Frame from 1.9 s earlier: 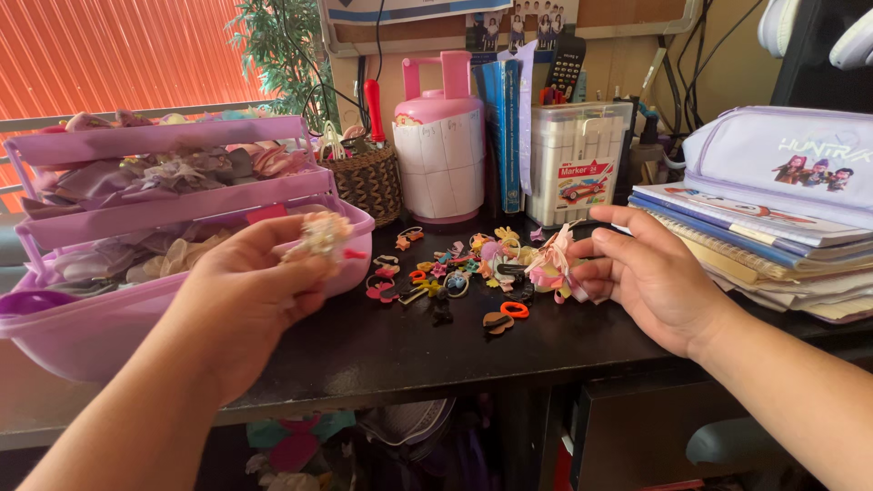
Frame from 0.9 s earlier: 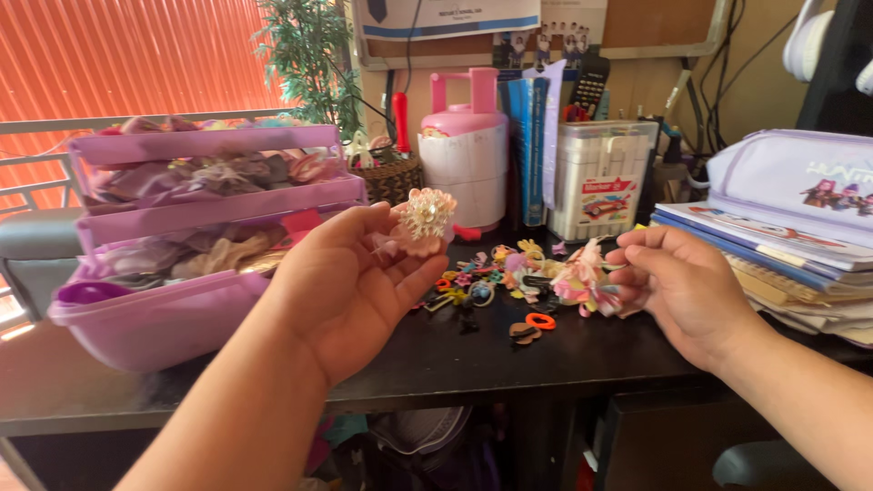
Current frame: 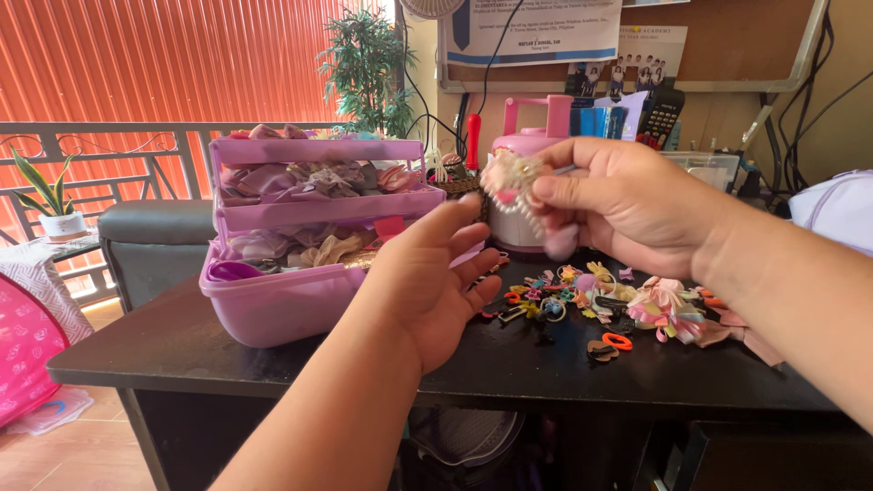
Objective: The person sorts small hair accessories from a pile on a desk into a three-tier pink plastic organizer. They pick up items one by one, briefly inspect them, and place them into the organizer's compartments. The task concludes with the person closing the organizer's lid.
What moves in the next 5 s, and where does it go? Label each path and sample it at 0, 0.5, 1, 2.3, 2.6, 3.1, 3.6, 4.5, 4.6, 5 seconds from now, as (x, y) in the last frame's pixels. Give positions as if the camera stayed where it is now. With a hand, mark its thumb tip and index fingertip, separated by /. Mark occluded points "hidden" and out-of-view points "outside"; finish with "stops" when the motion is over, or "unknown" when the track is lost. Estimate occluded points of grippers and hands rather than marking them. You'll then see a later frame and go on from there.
peach flower clip with dangling pearls: (514, 180) (522, 158) (530, 169) (526, 255) (500, 248) (450, 228) (442, 249) (450, 282) (451, 284) (431, 257)
multicolored pastel ribbon flower clip: (655, 312) (655, 312) (655, 312) (655, 312) (655, 312) (655, 312) (644, 286) (339, 180) (339, 183) (350, 180)
pale pink fabric flower clip: (666, 292) (666, 292) (666, 292) hidden hidden (714, 216) (671, 279) (490, 213) (471, 206) (401, 181)
left hand: (467, 203)/(475, 216) (494, 183)/(501, 198) (509, 173)/(510, 180) (487, 242)/(491, 259) (493, 240)/(489, 247) (434, 214)/(441, 223) (420, 238)/(430, 253) (430, 270)/(437, 273) (428, 272)/(435, 277) (411, 250)/(418, 253)
right hand: (546, 182)/(533, 179) (560, 142)/(540, 152) (561, 153)/(542, 159) (565, 248)/(558, 251) (598, 252)/(595, 234) (711, 194)/(689, 203) (645, 279)/(652, 285) (375, 185)/(350, 185) (377, 189)/(345, 188) (409, 151)/(410, 153)

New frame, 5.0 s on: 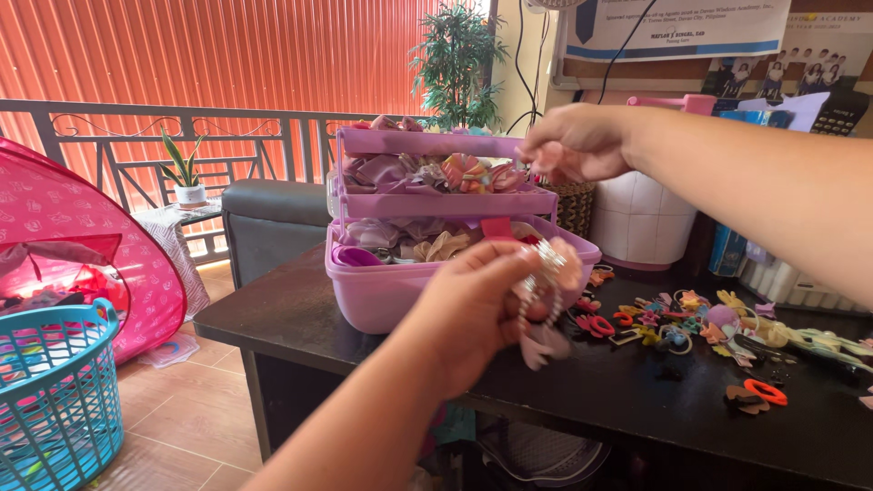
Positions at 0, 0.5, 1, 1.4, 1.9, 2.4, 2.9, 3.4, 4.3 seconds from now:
peach flower clip with dangling pearls: (552, 266) (502, 213) (560, 228) (599, 237) (584, 235) (595, 243) (658, 283) (659, 310) (662, 359)
purple pom-pom hair tie: (722, 318) (722, 318) (722, 318) (722, 318) (746, 298) (860, 273) (733, 366) stops
cream bow clip with pearls: hidden hidden (763, 328) (763, 328) (771, 314) (848, 298) (804, 390) stops
pale green flower clip: (835, 345) (835, 345) (835, 345) (835, 345) (835, 345) (835, 345) (827, 338) outside outside
pale green flower clip: hidden hidden hidden hidden hidden (780, 337) (780, 337) (734, 298) (661, 236)
left hand: (532, 256)/(537, 259) (479, 202)/(487, 204) (542, 232)/(535, 231) (581, 252)/(567, 246) (568, 241)/(553, 239) (574, 250)/(561, 245) (633, 287)/(629, 278) (725, 245)/(752, 274) (673, 233)/(678, 236)
right hand: (522, 147)/(522, 148) (519, 176)/(510, 158) (740, 271)/(720, 262) (795, 355)/(770, 300) (756, 324)/(747, 306) (852, 277)/(823, 275) (803, 359)/(783, 330) (810, 295)/(805, 255) (845, 268)/(835, 261)

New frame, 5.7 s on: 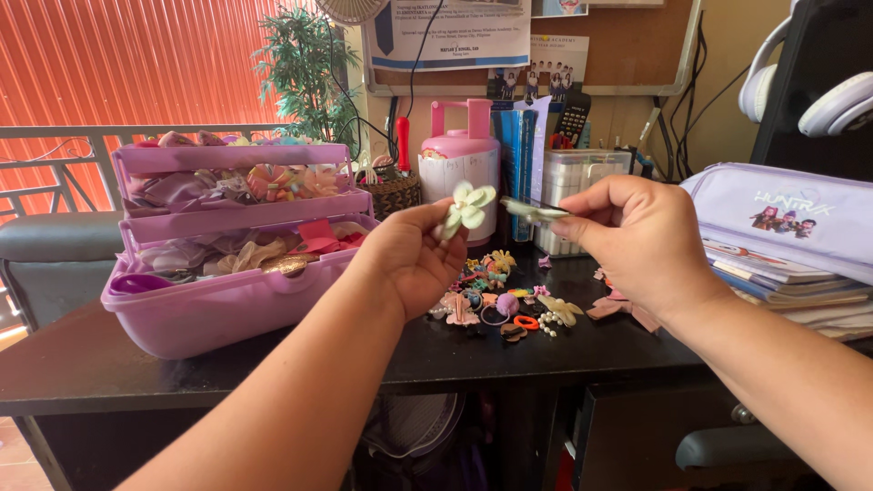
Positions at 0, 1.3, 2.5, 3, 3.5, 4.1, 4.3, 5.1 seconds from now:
pale green flower clip: (533, 211) (487, 222) (299, 121) (225, 133) (231, 135) hidden hidden hidden
pale green flower clip: (469, 206) (474, 224) (295, 118) (220, 134) (225, 135) hidden hidden hidden
orange hair clip: hidden hidden hidden hidden (611, 267) (599, 263) (588, 247) (320, 98)
left hand: (445, 197)/(456, 200) (452, 211)/(448, 220) (281, 114)/(270, 113) (213, 92)/(209, 88) (215, 135)/(212, 139) (280, 114)/(279, 98) (346, 164)/(346, 150) (341, 101)/(337, 88)
right hand: (557, 224)/(561, 212) (494, 242)/(497, 230) (534, 265)/(535, 225) (534, 261)/(532, 233) (603, 235)/(602, 223) (599, 278)/(594, 265) (592, 264)/(594, 248) (527, 240)/(523, 180)

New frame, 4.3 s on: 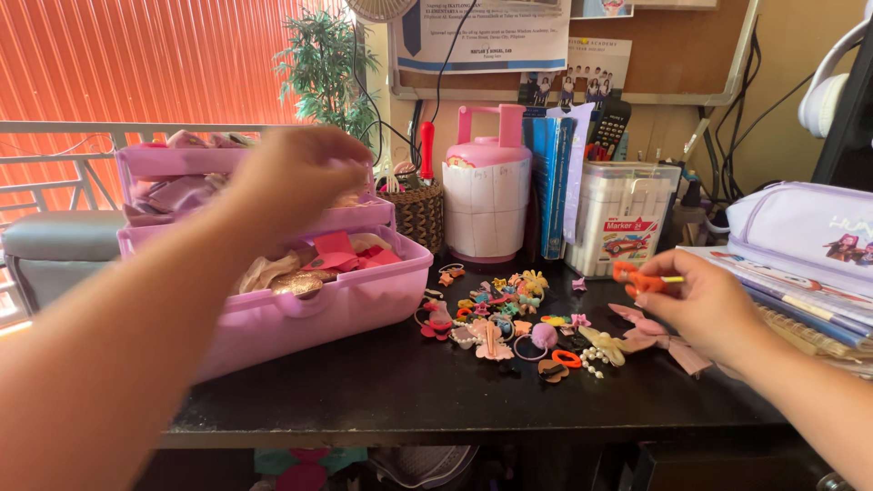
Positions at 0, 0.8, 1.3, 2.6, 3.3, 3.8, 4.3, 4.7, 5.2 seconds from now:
peach flower clip with dangling pearls: (488, 340) (488, 340) (488, 340) (488, 340) (488, 340) (488, 340) (491, 325) (530, 258) (509, 233)
orange hair clip: (638, 280) (336, 99) (193, 133) hidden hidden hidden hidden hidden hidden
dusty pink ribbon bow clip: (657, 336) (657, 336) (657, 336) (668, 340) (429, 104) (222, 49) (204, 136) (216, 138) (210, 140)
left hand: (363, 176)/(364, 159) (361, 104)/(357, 88) (206, 129)/(194, 140) (642, 343)/(633, 325) (418, 110)/(416, 111) (222, 54)/(211, 45) (208, 137)/(204, 132) (207, 132)/(208, 130) (221, 72)/(218, 70)
right hand: (641, 298)/(643, 279) (578, 277)/(576, 203) (613, 278)/(603, 238) (706, 273)/(690, 274) (687, 286)/(676, 284) (554, 238)/(542, 228) (495, 346)/(474, 318) (538, 246)/(532, 246) (538, 222)/(523, 222)

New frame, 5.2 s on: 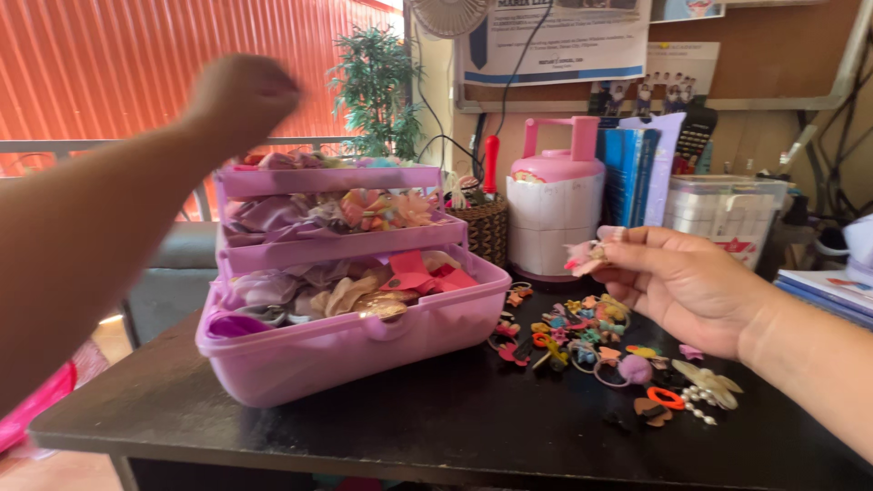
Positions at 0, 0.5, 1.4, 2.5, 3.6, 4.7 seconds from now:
peach flower clip with dangling pearls: (589, 256) (543, 242) (342, 127) hidden hidden hidden
hair tie with pink charm: (505, 333) (505, 333) (505, 333) (505, 333) (521, 352) (551, 282)
dark pink butterfly clip: (511, 355) (511, 355) (511, 355) (511, 355) (533, 354) (577, 325)
left hand: (297, 96)/(293, 93) (400, 239)/(404, 232) (325, 236)/(334, 226) (299, 246)/(315, 237) (398, 255)/(396, 239) (537, 268)/(534, 262)
right hand: (620, 245)/(603, 244) (567, 236)/(565, 220) (354, 119)/(359, 108) (532, 271)/(519, 266) (531, 372)/(522, 357) (597, 328)/(598, 320)

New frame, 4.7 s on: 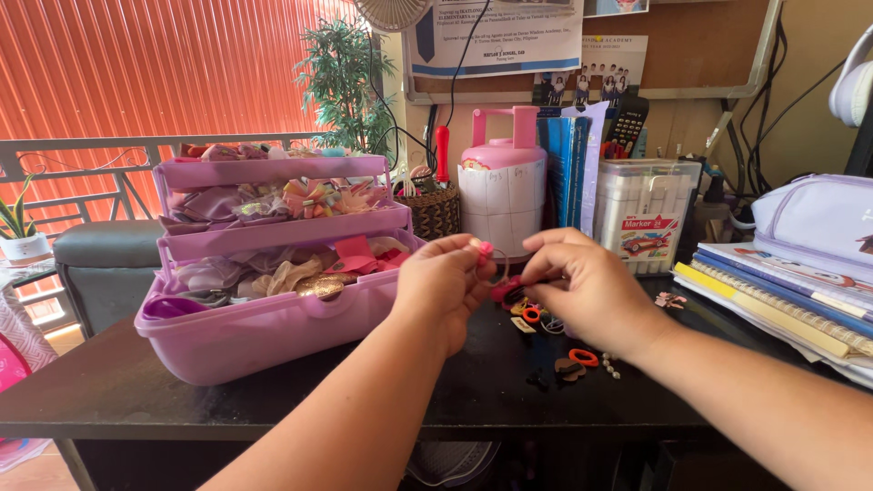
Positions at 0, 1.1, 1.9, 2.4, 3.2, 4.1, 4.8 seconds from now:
hair tie with pink charm: (486, 254) (451, 243) (456, 244) (457, 265) (453, 273) (425, 253) (417, 247)
dark pink butterfly clip: (506, 289) (652, 322) stops
hair tie with teal charm: hidden (527, 251) (484, 258) (464, 276) (460, 268) (426, 261) (425, 248)
hair tie with orange charm: hidden hidden hidden hidden (500, 218) (439, 243) (422, 236)
hair tie with peach and brown charm: hidden hidden hidden hidden hidden (476, 273) (434, 215)
left hand: (476, 243)/(474, 238) (461, 236)/(455, 237) (465, 241)/(461, 235) (466, 255)/(462, 253) (455, 231)/(473, 244) (421, 216)/(427, 237) (421, 209)/(432, 225)
right hand: (527, 292)/(528, 286) (538, 229)/(534, 238) (474, 231)/(476, 245) (526, 246)/(528, 246) (505, 207)/(501, 207) (493, 279)/(491, 274) (451, 200)/(440, 194)

